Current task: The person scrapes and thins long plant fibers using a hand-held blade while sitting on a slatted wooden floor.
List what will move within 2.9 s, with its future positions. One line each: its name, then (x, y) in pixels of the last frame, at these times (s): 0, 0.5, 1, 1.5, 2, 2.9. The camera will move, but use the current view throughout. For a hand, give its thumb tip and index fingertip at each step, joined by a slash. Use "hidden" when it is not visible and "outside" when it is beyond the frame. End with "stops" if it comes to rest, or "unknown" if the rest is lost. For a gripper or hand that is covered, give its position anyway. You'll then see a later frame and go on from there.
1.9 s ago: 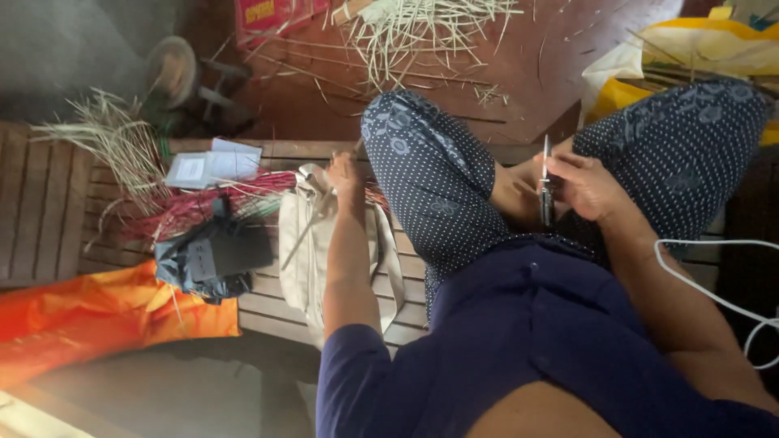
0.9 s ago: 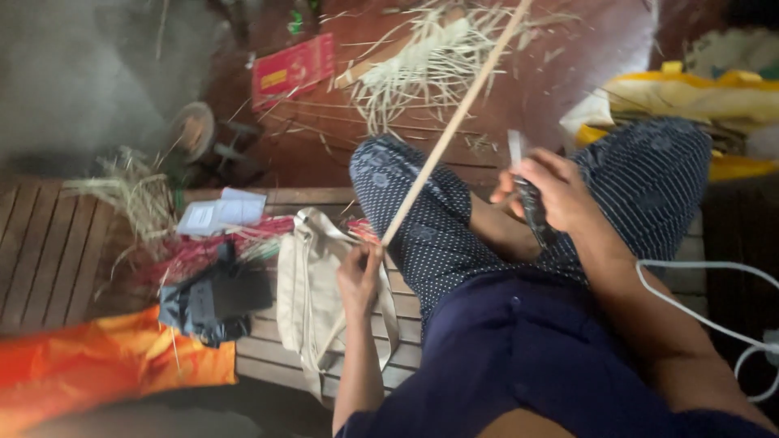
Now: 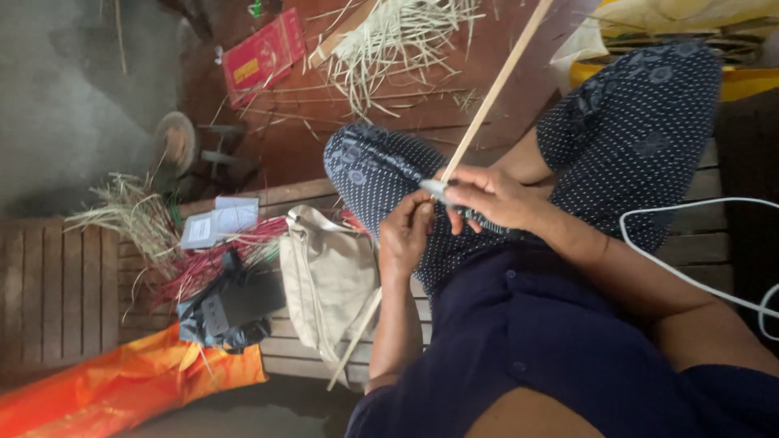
long pale bamboo strip: (443, 184) (456, 200) (455, 204) (455, 205) (445, 212) (437, 188)
black-handled folding knife: (464, 207) (481, 213) (490, 198) (503, 186) (532, 145) (465, 209)
left hand: (426, 205)/(434, 198) (434, 233)/(441, 215) (420, 253)/(425, 236) (414, 265)/(420, 248) (395, 277)/(401, 264) (425, 210)/(431, 205)
right hand: (450, 194)/(428, 185) (472, 203)/(449, 199) (483, 188)/(456, 171) (492, 173)/(470, 165) (519, 126)/(509, 132) (451, 202)/(429, 185)

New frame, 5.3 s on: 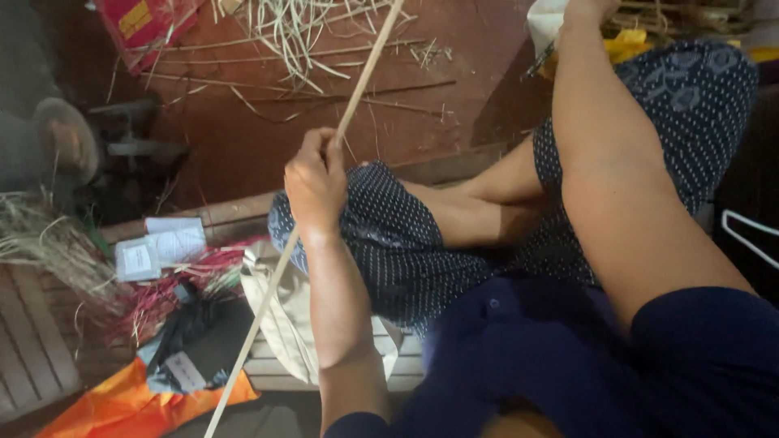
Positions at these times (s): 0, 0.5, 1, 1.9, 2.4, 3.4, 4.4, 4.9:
long pale bamboo strip: (326, 164) (326, 155) (335, 144) (342, 168) (337, 169) (466, 221) (456, 211) (373, 240)
black-handled folding knife: hidden hidden hidden (419, 141) (501, 75) (496, 237) (544, 146) (573, 94)
yellow and white tote bag of plant scraps: hidden hidden hidden (488, 72) (479, 91) stops
left hand: (335, 141)/(337, 137) (336, 131)/(341, 127) (335, 136)/(339, 133) (351, 146)/(355, 143) (347, 144)/(351, 140) (448, 242)/(458, 237) (387, 325)/(390, 331) (326, 365)/(332, 360)

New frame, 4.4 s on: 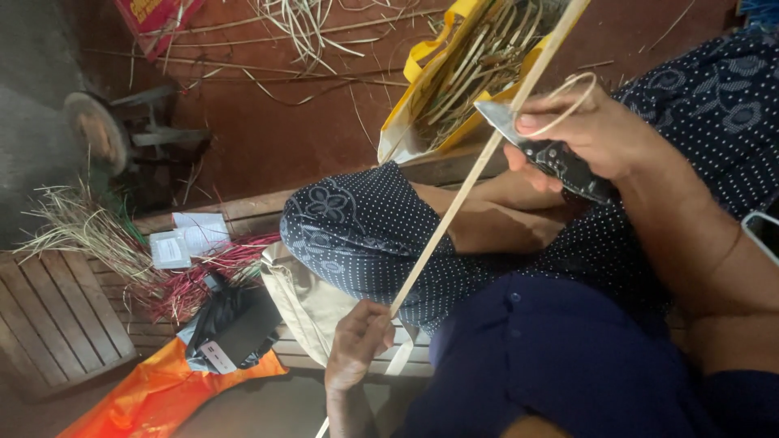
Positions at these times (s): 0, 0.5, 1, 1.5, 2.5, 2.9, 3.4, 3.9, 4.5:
long pale bamboo strip: (452, 213) (377, 232) (403, 207) (438, 208) (371, 259) (335, 257) (429, 213) (427, 239) (432, 240)
black-handled folding knife: (542, 151) (584, 83) (487, 223) (478, 216) (510, 114) (501, 108) (466, 233) (488, 204) (490, 212)
left hand: (387, 320)/(390, 326) (332, 353)/(338, 348) (396, 225)/(396, 221) (421, 232)/(422, 229) (327, 320)/(326, 320) (325, 290)/(326, 285) (415, 238)/(420, 216) (418, 259)/(422, 238) (419, 266)/(424, 246)
right hand: (511, 130)/(507, 153) (549, 38)/(539, 46) (471, 205)/(434, 171) (459, 198)/(435, 197) (490, 73)/(489, 87) (492, 61)/(471, 68) (451, 222)/(409, 213) (470, 185)/(445, 195) (472, 195)/(431, 185)

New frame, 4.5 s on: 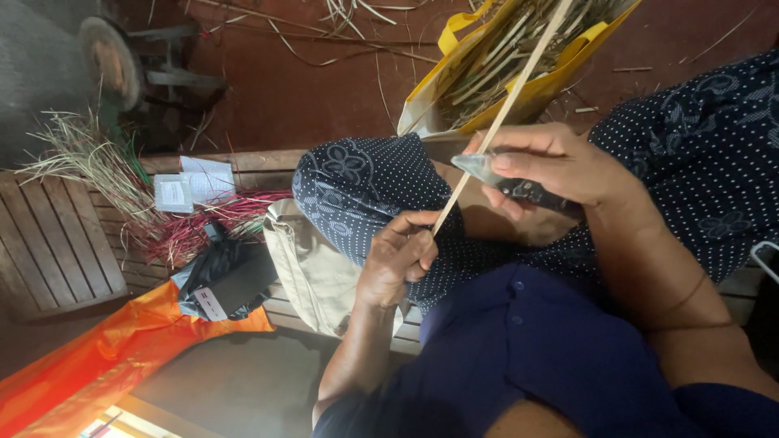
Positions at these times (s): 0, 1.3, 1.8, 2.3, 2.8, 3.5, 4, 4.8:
long pale bamboo strip: (447, 209) (403, 219) (399, 183) (444, 182) (437, 201) (399, 218) (422, 176) (406, 190)
black-handled folding knife: (514, 186) (642, 37) (535, 123) (493, 182) (533, 138) (637, 27) (470, 199) (581, 71)
left hand: (427, 236)/(436, 216) (370, 270)/(376, 246) (395, 199)/(403, 185) (435, 207)/(437, 187) (415, 239)/(418, 223) (356, 268)/(362, 255) (407, 201)/(419, 195) (359, 243)/(357, 233)
right hand: (498, 166)/(457, 151) outside/(604, 3) (518, 92)/(499, 96) (476, 168)/(436, 163) (528, 110)/(493, 125) outside (450, 181)/(418, 163) (565, 30)/(545, 38)

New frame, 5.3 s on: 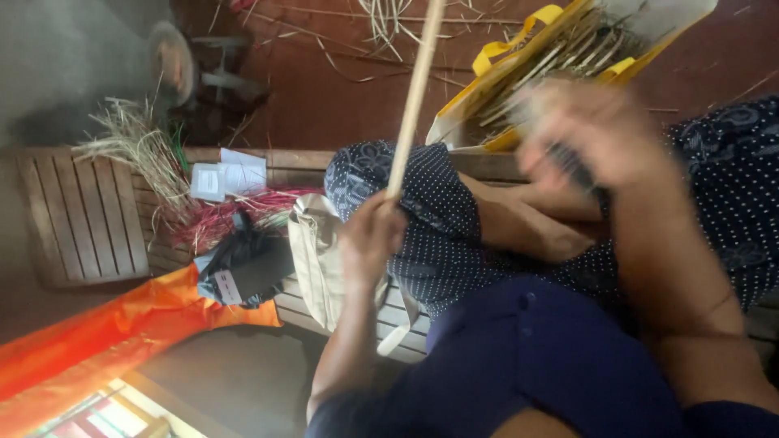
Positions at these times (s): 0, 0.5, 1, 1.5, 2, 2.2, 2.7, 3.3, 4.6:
long pale bamboo strip: (393, 195) (459, 221) (473, 184) (477, 193) (465, 234) (451, 228) (430, 233) (454, 173) (456, 218)
black-handled folding knife: (562, 153) (704, 63) (507, 204) (514, 200) (571, 137) (566, 113) (632, 49) (526, 173) (577, 99)
left hand: (390, 208)/(394, 194) (444, 231)/(456, 230) (464, 192)/(474, 190) (465, 213)/(474, 213) (451, 254)/(457, 259) (435, 255)/(442, 259) (408, 264)/(418, 265) (451, 183)/(452, 172) (438, 246)/(444, 237)
right hand: (537, 119)/(517, 104) (701, 49)/(660, 47) (495, 189)/(459, 179) (502, 187)/(466, 184) (548, 117)/(522, 126) (554, 88)/(536, 97) outside/(581, 30) (512, 151)/(471, 126) (563, 75)/(538, 75)

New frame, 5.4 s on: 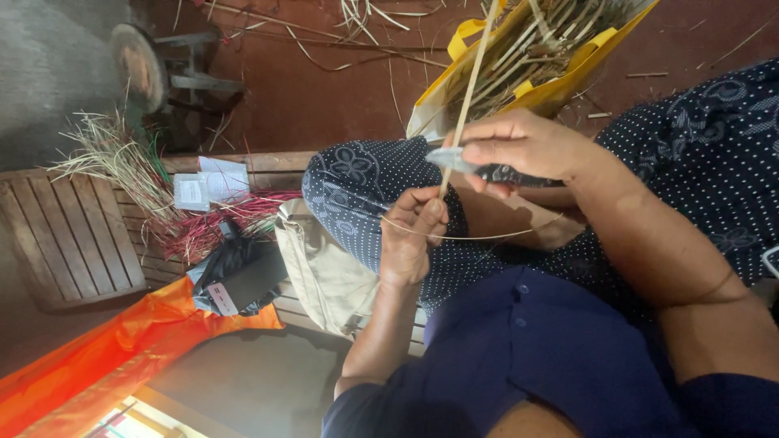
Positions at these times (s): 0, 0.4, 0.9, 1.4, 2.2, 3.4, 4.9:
long pale bamboo strip: (443, 189) (442, 203) (445, 197) (440, 217) (414, 239) (434, 201) (419, 215)
black-handled folding knife: (484, 170) (514, 142) (500, 162) (525, 119) (584, 42) (519, 121) (543, 84)
left hand: (439, 202)/(440, 191) (434, 218)/(437, 209) (438, 212)/(439, 202) (429, 241)/(432, 230) (400, 279)/(399, 270) (424, 225)/(426, 221) (395, 259)/(401, 255)
right hand: (469, 152)/(462, 177) (493, 124)/(473, 137) (481, 145)/(449, 152) (497, 102)/(481, 113) outside/(549, 26) (502, 94)/(495, 120) (522, 48)/(514, 57)

